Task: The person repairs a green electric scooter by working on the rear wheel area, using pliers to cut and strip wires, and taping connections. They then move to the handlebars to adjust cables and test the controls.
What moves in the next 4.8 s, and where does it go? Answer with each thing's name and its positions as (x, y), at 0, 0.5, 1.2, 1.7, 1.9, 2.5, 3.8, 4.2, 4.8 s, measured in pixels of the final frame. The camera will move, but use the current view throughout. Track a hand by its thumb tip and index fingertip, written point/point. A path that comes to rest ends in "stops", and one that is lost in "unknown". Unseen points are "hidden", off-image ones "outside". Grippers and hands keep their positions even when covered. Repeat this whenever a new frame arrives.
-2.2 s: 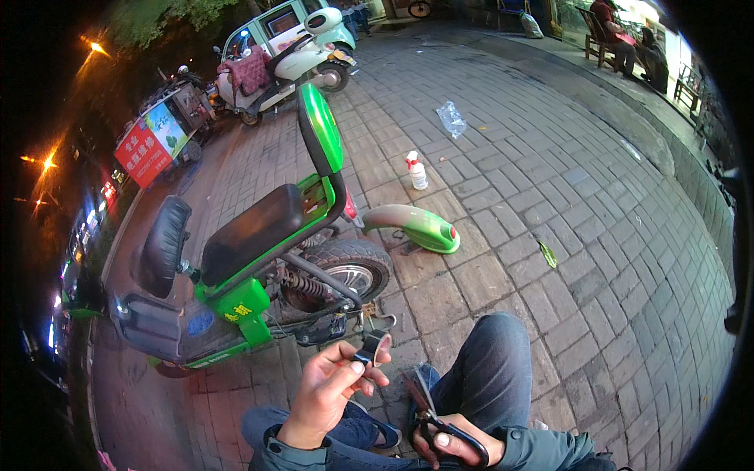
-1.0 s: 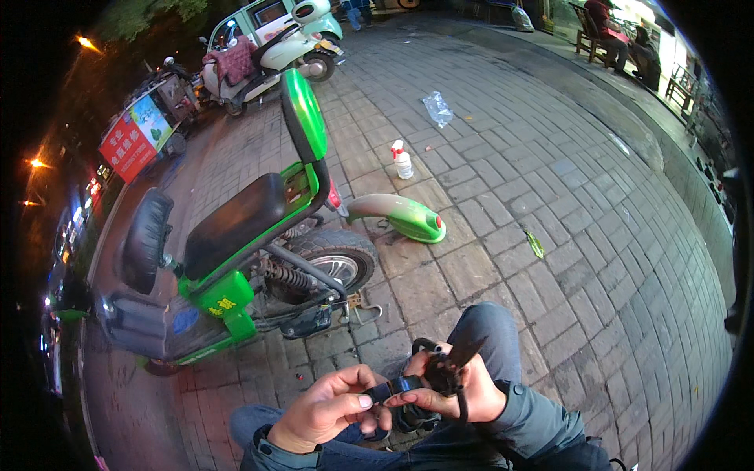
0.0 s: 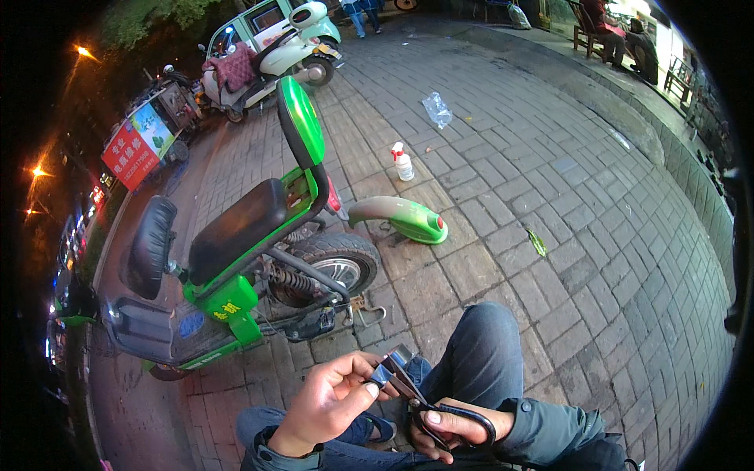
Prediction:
black-handled scissors: (424, 407) (479, 344) (525, 356) hidden hidden hidden hidden hidden hidden
roll of black electrical tape: (397, 359) (418, 361) hidden hidden hidden hidden hidden hidden hidden
short strip of black tape: hidden (396, 388) (367, 363) (389, 349) (389, 345) (337, 324) (335, 325) stops
left hand: (373, 385)/(379, 383) (386, 394)/(403, 368) (369, 367)/(374, 347) (392, 352)/(394, 339) (386, 364)/(378, 345) (331, 324)/(330, 320) (328, 323)/(330, 319) (327, 324)/(327, 321) (327, 332)/(329, 326)
right hand: (427, 410)/(437, 448) (433, 379)/(447, 372) (517, 360)/(531, 358) (393, 353)/(386, 342) (391, 340)/(386, 345) (343, 316)/(335, 320) (339, 328)/(341, 328) (336, 327)/(335, 332) (346, 324)/(349, 318)

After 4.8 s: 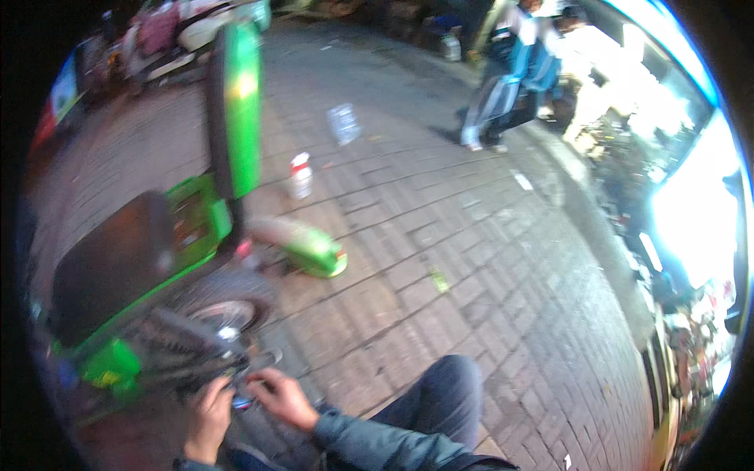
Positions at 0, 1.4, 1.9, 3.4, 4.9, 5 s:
short strip of black tape: (239, 394) (238, 374) (242, 386) (243, 377) (240, 383) (240, 384)
right hand: (250, 385)/(250, 375) (249, 375)/(238, 366) (250, 385)/(239, 376) stops

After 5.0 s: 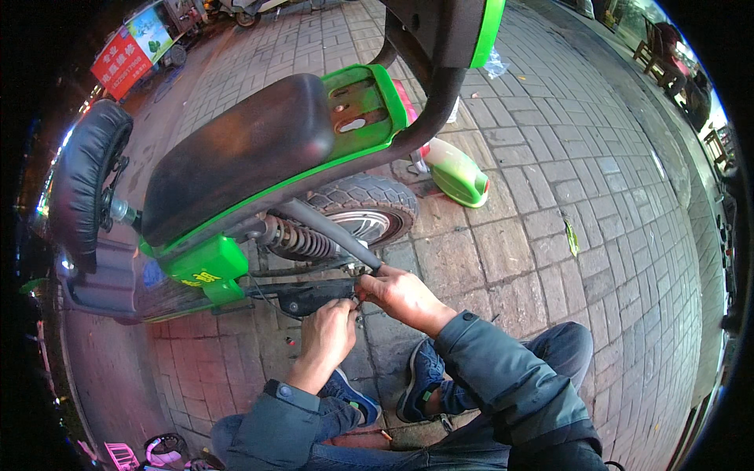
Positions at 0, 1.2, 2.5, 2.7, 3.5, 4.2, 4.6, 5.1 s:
black brake cable: (313, 288) (309, 288) (307, 291) (317, 280) (291, 282) (253, 275) (247, 280) (240, 273)
left hand: (354, 316)/(351, 305) (349, 303)/(346, 301) (284, 345)/(270, 320) (302, 303)/(299, 283) (256, 279)/(252, 273) (270, 393)/(266, 381) (285, 416)/(282, 405) (299, 425)/(296, 414)
right hand: (366, 299)/(365, 289) (365, 302)/(365, 292) (348, 274)/(352, 269) (353, 276)/(356, 267) (309, 292)/(330, 291) (236, 270)/(244, 277) (240, 275)/(240, 266) (237, 272)/(242, 268)

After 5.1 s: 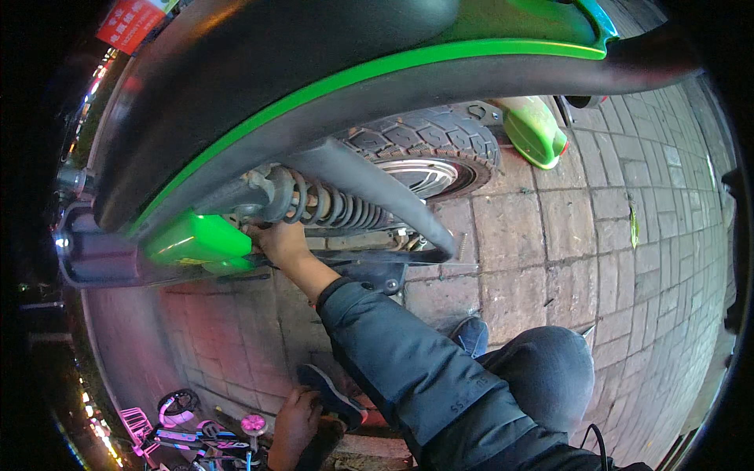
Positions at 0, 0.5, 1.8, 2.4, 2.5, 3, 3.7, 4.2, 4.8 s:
black brake cable: (253, 230) (267, 241) (318, 238) (337, 316) (344, 312) (396, 299) (327, 316) (343, 319) (350, 320)
left hand: (319, 409)/(316, 396) (327, 412)/(322, 396) (233, 338)/(224, 320) (229, 305)/(224, 288) (220, 309)/(216, 289) unknown
right hand: (249, 228)/(256, 223) (270, 238)/(275, 239) (356, 274)/(339, 259) (377, 333)/(380, 328) (375, 333)/(381, 326) (413, 324)/(429, 325) (374, 352)/(389, 358) stops

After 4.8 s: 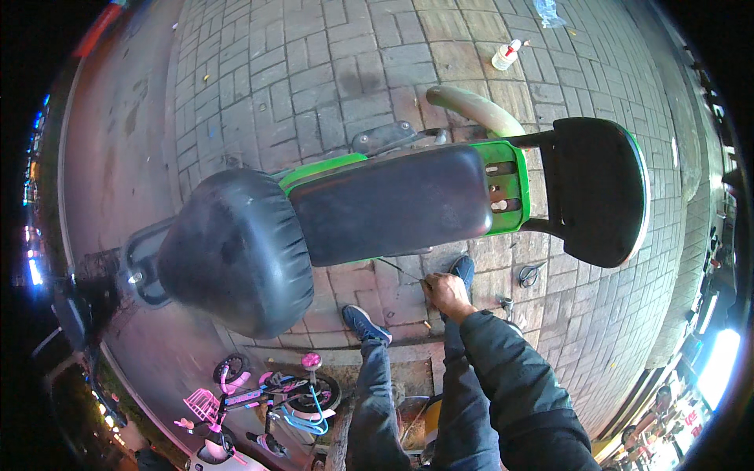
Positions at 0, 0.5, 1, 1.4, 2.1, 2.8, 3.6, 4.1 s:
black brake cable: (401, 270) (397, 267) (401, 268) (397, 264) (411, 257) (411, 257) (111, 374) (118, 393)
left hand: (124, 409)/(124, 425) (125, 412)/(126, 423) (122, 409)/(119, 419) (124, 409)/(119, 412) (119, 407)/(120, 410) (126, 398)/(132, 391) (113, 389)/(122, 386) (129, 414)/(135, 395)
right hand: (421, 283)/(430, 286) (416, 283)/(424, 283) (419, 280)/(428, 282) (429, 283)/(438, 284) (442, 278)/(444, 273) (268, 407)/(264, 395) (67, 356)/(74, 357) (106, 391)/(106, 389)

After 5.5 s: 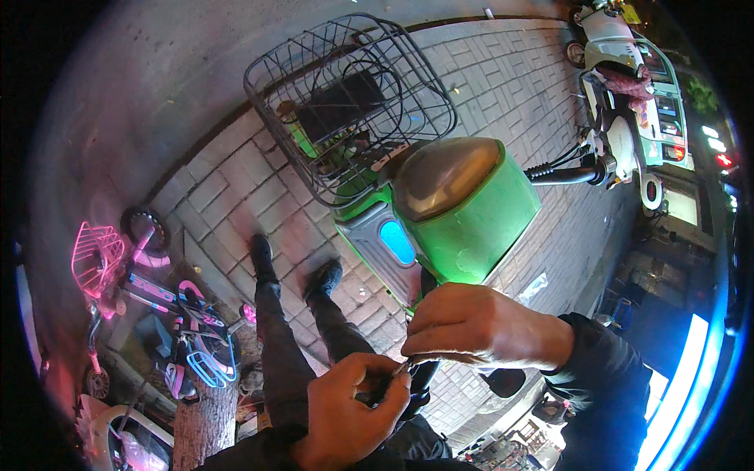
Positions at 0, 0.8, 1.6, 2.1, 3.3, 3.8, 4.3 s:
black brake cable: (406, 364) (411, 364) (415, 364) (417, 361) (399, 359) (384, 329) (373, 313)
left hand: (402, 382)/(385, 367) (409, 385)/(387, 365) (412, 382)/(394, 370) (400, 402)/(385, 365) (387, 406)/(362, 374) (359, 347)/(365, 376) (352, 308)/(360, 331)
right hand: (429, 360)/(416, 346) (446, 362)/(417, 344) (445, 359)/(417, 341) (436, 351)/(424, 337) (395, 346)/(388, 333) (417, 341)/(428, 312) (299, 408)/(404, 375)

